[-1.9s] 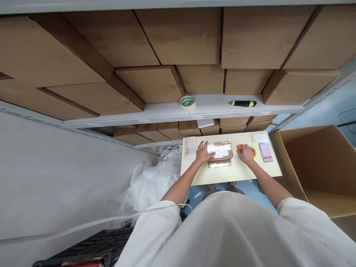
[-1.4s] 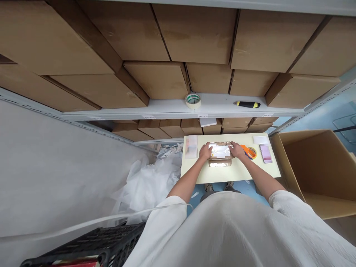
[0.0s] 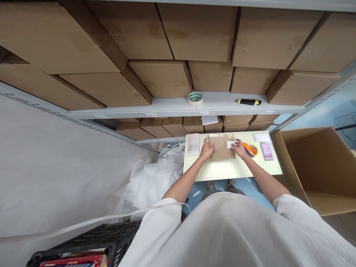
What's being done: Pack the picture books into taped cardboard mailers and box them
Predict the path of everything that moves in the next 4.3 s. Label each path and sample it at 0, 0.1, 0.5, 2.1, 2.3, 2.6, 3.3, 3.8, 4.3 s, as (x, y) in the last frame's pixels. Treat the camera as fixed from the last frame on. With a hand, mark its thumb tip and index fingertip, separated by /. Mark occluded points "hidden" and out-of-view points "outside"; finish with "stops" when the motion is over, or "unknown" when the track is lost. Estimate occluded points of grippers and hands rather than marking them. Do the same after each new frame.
picture book in white wrap: (193, 145) (193, 145) (193, 145) (193, 145) (193, 144) (193, 144) (195, 143) (193, 130) (221, 145)
left hand: (213, 145)/(207, 138) (213, 143)/(206, 136) (208, 145)/(203, 142) (201, 143)/(201, 138) (192, 145)/(190, 142) (192, 146)/(188, 145) (194, 147)/(191, 145) (193, 136)/(189, 133) (214, 149)/(215, 144)
right hand: (232, 144)/(235, 139) (233, 142)/(236, 138) (237, 145)/(236, 144) (228, 155)/(225, 139) (228, 156)/(224, 139) (227, 155)/(225, 138) (227, 155)/(225, 137) (228, 156)/(225, 139) (229, 155)/(230, 135)

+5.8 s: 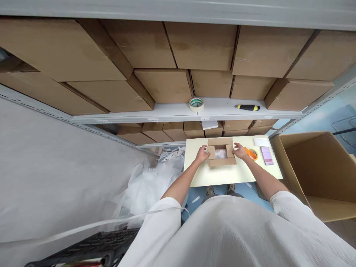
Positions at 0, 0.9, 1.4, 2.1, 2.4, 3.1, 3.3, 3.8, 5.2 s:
orange and blue tape dispenser: (251, 154) (251, 154) (251, 154) (246, 153) (246, 153) (244, 144) (234, 144) (228, 145) (228, 147)
left hand: (210, 153)/(207, 146) (209, 166)/(209, 149) (213, 155)/(217, 151) (216, 159)/(220, 154) (216, 159)/(220, 154) (216, 159)/(220, 154) (215, 159)/(220, 155) (214, 159)/(219, 155) (220, 149)/(215, 144)
right hand: (232, 151)/(233, 144) (235, 149)/(231, 148) (231, 151)/(231, 148) (248, 156)/(249, 155) (247, 159)/(247, 156) (250, 146)/(248, 142) (241, 143)/(238, 141) (229, 151)/(230, 143) (232, 151)/(230, 146)

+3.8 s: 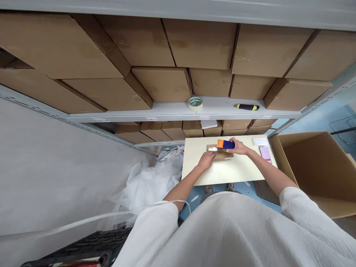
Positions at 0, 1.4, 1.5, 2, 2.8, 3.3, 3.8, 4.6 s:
left hand: (212, 158)/(218, 154) (219, 148)/(214, 143) (217, 149)/(213, 143) (211, 147)/(203, 142) (200, 151)/(194, 148) (204, 152)/(198, 150) (207, 151)/(203, 150) (214, 158)/(212, 142)
right hand: (227, 150)/(229, 142) (231, 151)/(229, 146) (231, 151)/(229, 146) (230, 152)/(228, 147) (236, 150)/(231, 147) (235, 148)/(231, 145) (234, 149)/(230, 145) (230, 150)/(229, 145)

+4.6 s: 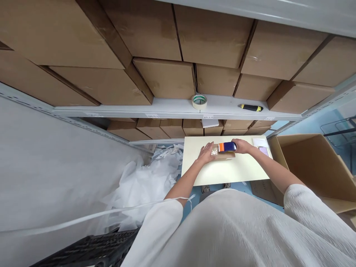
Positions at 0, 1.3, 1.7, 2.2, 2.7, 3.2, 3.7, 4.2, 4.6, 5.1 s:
orange and blue tape dispenser: (227, 147) (252, 149) (241, 149) (238, 147) (237, 152) (250, 148) (229, 111) (226, 106) stops
left hand: (215, 158)/(214, 142) (215, 158)/(215, 143) (215, 158)/(215, 143) (215, 158)/(215, 142) (216, 158)/(216, 143) (216, 158)/(216, 143) (216, 158)/(216, 143) (215, 159)/(217, 143) (216, 159)/(218, 145) (238, 157)/(241, 149)
right hand: (232, 151)/(231, 145) (260, 152)/(257, 148) (248, 153)/(244, 148) (244, 151)/(241, 148) (241, 155)/(238, 151) (254, 149)/(252, 151) (237, 116)/(233, 110) (232, 110)/(229, 103) (248, 133)/(247, 125) (267, 159)/(264, 156)

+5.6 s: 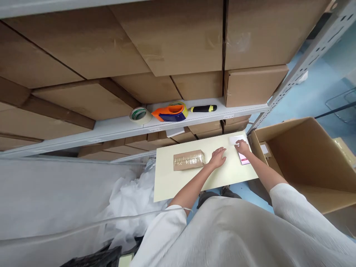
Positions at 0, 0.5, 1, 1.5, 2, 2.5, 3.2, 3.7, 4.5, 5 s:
white shipping label: (236, 139) (237, 138) (234, 140) (237, 137) (232, 138) (226, 139) (210, 146) (192, 157) (189, 159) (190, 160)
left hand: (224, 158)/(226, 149) (226, 157)/(226, 151) (228, 150)/(228, 146) (234, 141)/(234, 137) (227, 142)/(225, 138) (222, 142)/(218, 139) (209, 147)/(203, 143) (181, 154)/(180, 151) (178, 164)/(177, 159) (180, 165)/(180, 160)
right hand: (236, 146)/(236, 144) (231, 142)/(232, 141) (236, 138)/(234, 138) (240, 138)/(239, 139) (251, 135)/(250, 135) (255, 137)/(254, 137) (217, 152)/(217, 145) (198, 154)/(198, 154) (195, 158)/(195, 151) (197, 158)/(196, 152)

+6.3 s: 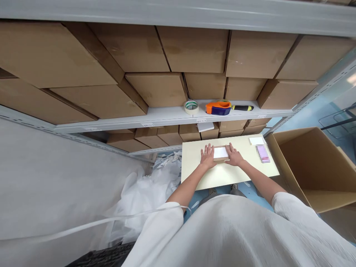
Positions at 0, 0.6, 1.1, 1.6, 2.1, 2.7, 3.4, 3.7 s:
small cardboard mailer box: (220, 154) (231, 155) (277, 157) (319, 171) (310, 168) (301, 162) (285, 160) (281, 156)
white shipping label: (220, 152) (232, 153) (278, 157) (320, 171) (311, 168) (303, 161) (285, 160) (281, 156)
left hand: (216, 164)/(214, 146) (223, 162)/(228, 146) (266, 162)/(277, 148) (306, 173)/(321, 162) (299, 166)/(312, 161) (290, 160)/(294, 159) (277, 165)/(277, 164) (275, 165)/(276, 165)
right hand: (225, 162)/(225, 145) (236, 164)/(237, 146) (281, 169)/(287, 152) (321, 184)/(331, 169) (313, 179)/(317, 171) (302, 168)/(306, 168) (284, 164)/(288, 164) (279, 159)/(283, 160)

